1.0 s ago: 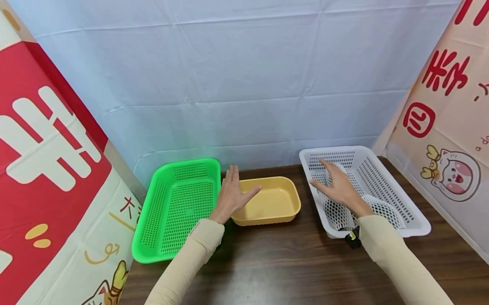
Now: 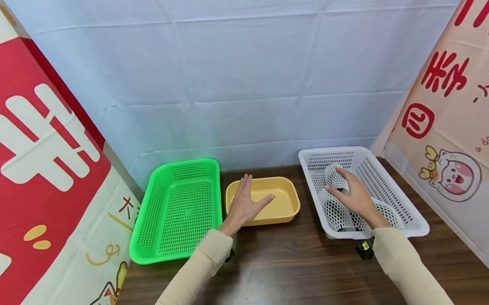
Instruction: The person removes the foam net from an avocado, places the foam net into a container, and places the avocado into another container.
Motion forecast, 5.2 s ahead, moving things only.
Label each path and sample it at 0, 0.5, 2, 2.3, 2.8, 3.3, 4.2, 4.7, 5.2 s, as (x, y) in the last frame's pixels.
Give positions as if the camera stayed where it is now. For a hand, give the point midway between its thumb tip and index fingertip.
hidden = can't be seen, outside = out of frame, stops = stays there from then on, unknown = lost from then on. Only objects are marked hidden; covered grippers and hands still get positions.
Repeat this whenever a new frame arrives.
dark green avocado: (387, 213) (387, 213) (387, 213) (387, 213) (387, 213) (387, 213) (387, 213) (387, 213) (368, 196)
white foam net sleeve: (387, 213) (387, 213) (387, 213) (387, 213) (387, 213) (387, 213) (387, 213) (387, 213) (366, 195)
right hand: (337, 177) (344, 181) (361, 192) (365, 194) (368, 196) (374, 199) (375, 207) (375, 210) (377, 214)

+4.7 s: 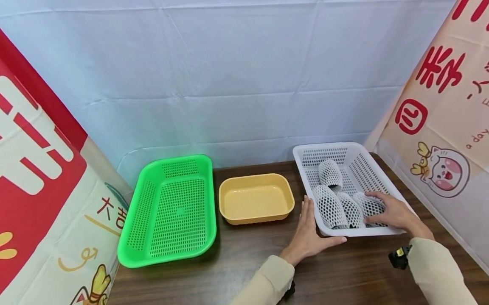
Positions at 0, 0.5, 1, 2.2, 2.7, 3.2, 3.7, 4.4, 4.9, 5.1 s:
dark green avocado: (371, 207) (370, 208) (369, 207) (368, 204) (369, 203) (371, 201) (372, 200) (373, 199) (371, 197) (370, 196)
white foam net sleeve: (370, 206) (369, 207) (368, 206) (366, 204) (367, 202) (370, 200) (371, 199) (371, 198) (369, 196) (368, 195)
left hand: (331, 217) (330, 214) (329, 213) (329, 213) (329, 213) (328, 212) (325, 209) (316, 206) (309, 205) (307, 205)
right hand: (369, 207) (370, 211) (371, 211) (371, 207) (372, 205) (373, 204) (375, 203) (375, 201) (373, 198) (372, 197)

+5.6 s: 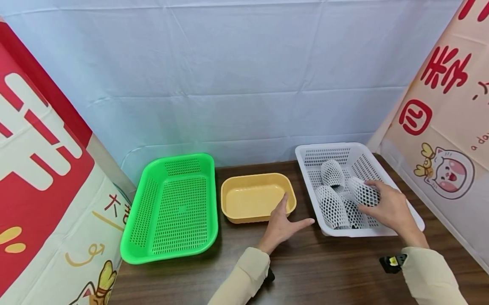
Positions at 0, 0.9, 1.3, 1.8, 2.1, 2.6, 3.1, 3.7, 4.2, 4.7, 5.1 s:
dark green avocado: (366, 194) (351, 194) (344, 197) (335, 202) (329, 205) (321, 211) (313, 218) (303, 227) (298, 232) (295, 233) (291, 232)
white foam net sleeve: (364, 192) (348, 193) (342, 195) (333, 200) (327, 204) (319, 210) (311, 216) (301, 225) (295, 230) (292, 232) (289, 231)
left hand: (304, 204) (295, 202) (292, 203) (289, 203) (288, 204) (286, 207) (286, 209) (291, 215) (293, 221) (290, 222) (284, 222)
right hand: (369, 195) (352, 194) (345, 196) (335, 201) (330, 204) (322, 210) (314, 218) (304, 226) (299, 231) (295, 233) (295, 229)

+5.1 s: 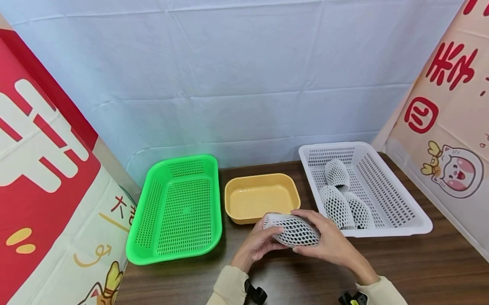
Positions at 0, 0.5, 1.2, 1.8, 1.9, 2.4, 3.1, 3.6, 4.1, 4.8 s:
dark green avocado: (295, 232) (290, 231) (287, 233) (280, 244) (278, 246) (276, 256) (273, 265) stops
white foam net sleeve: (293, 231) (289, 231) (286, 233) (279, 244) (277, 246) (275, 256) (273, 265) stops
left hand: (288, 222) (284, 223) (283, 226) (275, 238) (275, 240) (271, 251) (269, 260) (268, 261) (268, 260) (254, 262)
right hand: (299, 229) (305, 228) (304, 232) (296, 242) (295, 245) (292, 253) (288, 262) stops

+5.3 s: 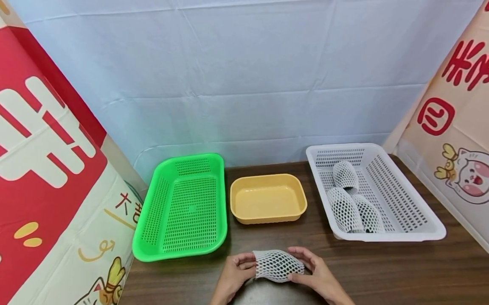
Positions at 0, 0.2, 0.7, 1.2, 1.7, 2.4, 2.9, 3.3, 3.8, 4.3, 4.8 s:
dark green avocado: (279, 266) (279, 265) (279, 266) (277, 265) (276, 265) (270, 265) (266, 264) (265, 262) (263, 260) (257, 250) (240, 236)
white foam net sleeve: (278, 266) (277, 265) (278, 266) (276, 265) (278, 265) (284, 266) (288, 265) (289, 263) (292, 259) (296, 248) (293, 224)
left hand: (264, 262) (264, 263) (268, 266) (268, 263) (269, 262) (267, 261) (265, 261) (264, 261) (263, 258) (256, 249) (239, 236)
right hand: (294, 261) (297, 259) (300, 259) (299, 260) (302, 261) (309, 259) (309, 259) (309, 257) (313, 248) (319, 233) (317, 216)

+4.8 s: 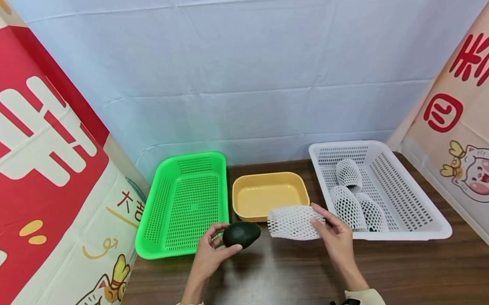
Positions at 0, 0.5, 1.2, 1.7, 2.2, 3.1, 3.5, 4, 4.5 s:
dark green avocado: (241, 235) (222, 221) (208, 219) (209, 229) (209, 231) (209, 232) (209, 233) (204, 234) (204, 234)
white foam net sleeve: (295, 223) (289, 204) (277, 192) (272, 194) (269, 203) stops
left hand: (241, 235) (223, 221) (215, 219) (216, 230) (217, 231) (216, 233) (216, 230) (215, 226) (213, 220)
right hand: (319, 215) (309, 202) (290, 188) (283, 190) (282, 201) (282, 204) (281, 201) (280, 194) (291, 190)

